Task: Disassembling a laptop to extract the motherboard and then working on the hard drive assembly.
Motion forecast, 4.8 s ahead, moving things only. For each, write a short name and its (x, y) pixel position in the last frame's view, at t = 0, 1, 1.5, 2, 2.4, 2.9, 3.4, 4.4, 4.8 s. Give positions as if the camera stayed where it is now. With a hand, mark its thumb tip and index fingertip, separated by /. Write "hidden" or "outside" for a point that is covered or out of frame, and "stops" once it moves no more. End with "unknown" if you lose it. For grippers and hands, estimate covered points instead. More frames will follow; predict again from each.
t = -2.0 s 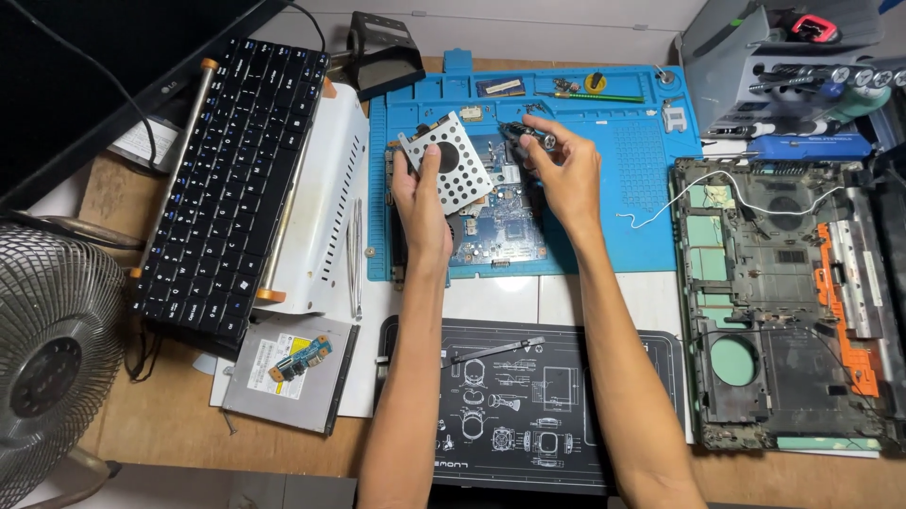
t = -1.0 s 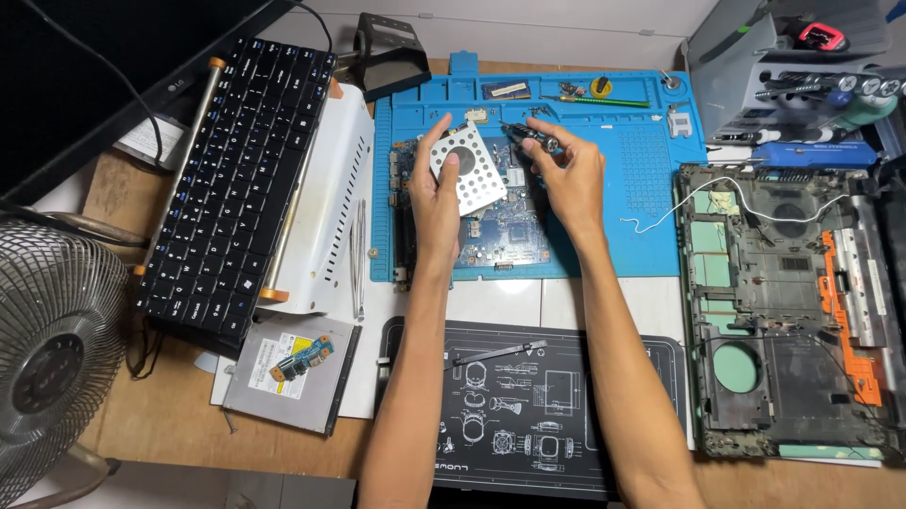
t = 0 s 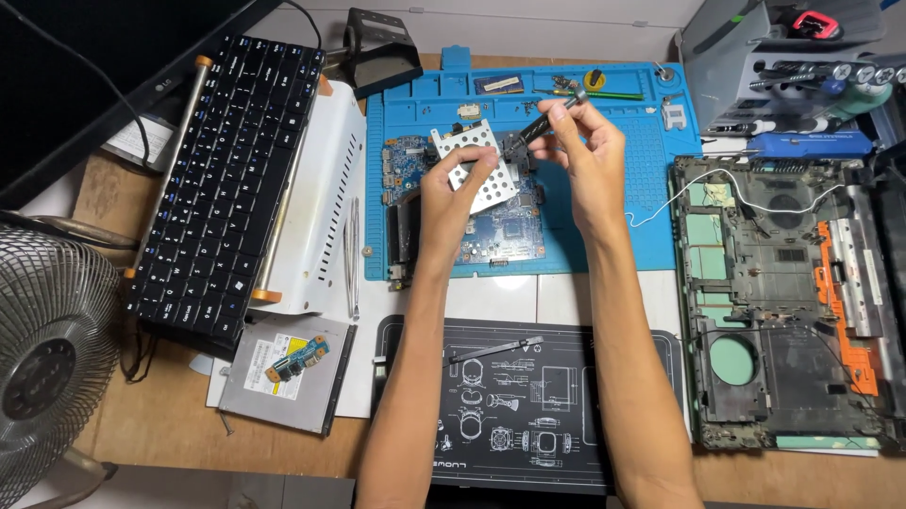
hard drive in perforated metal caddy: (476, 168) (479, 171) (483, 173) (482, 172) (484, 171) (493, 172) (498, 175) (508, 183) (507, 183)
black precision screwdriver with silver cap: (546, 122) (540, 127) (541, 126) (544, 121) (544, 119) (573, 96) (556, 100) (559, 115) (559, 117)
left hand: (496, 153)/(497, 146) (502, 166)/(499, 169) (501, 157)/(506, 169) (500, 156)/(508, 167) (496, 155)/(503, 166) (485, 153)/(484, 119) (491, 157)/(481, 115) (509, 164)/(502, 122) (506, 163)/(501, 122)
right hand: (553, 105)/(540, 105) (545, 111)/(532, 110) (548, 110)/(535, 108) (554, 108)/(542, 104) (534, 124)/(542, 101) (571, 103)/(619, 57) (550, 114)/(576, 85) (572, 108)/(579, 88) (577, 106)/(584, 89)

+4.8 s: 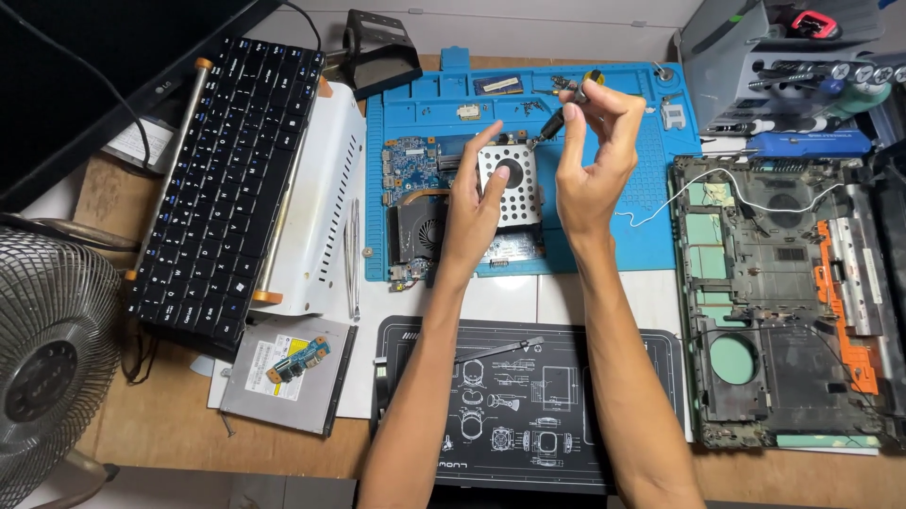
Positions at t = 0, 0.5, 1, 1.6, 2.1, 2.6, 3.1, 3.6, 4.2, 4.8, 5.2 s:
right hand: (576, 108)/(584, 90) (566, 107)/(584, 98) (570, 106)/(583, 93) (570, 106)/(582, 92) (564, 105)/(584, 97) (565, 106)/(582, 91) (563, 108)/(577, 87) (541, 118)/(569, 73) (537, 116)/(572, 77) (540, 117)/(571, 79) (541, 114)/(541, 106)

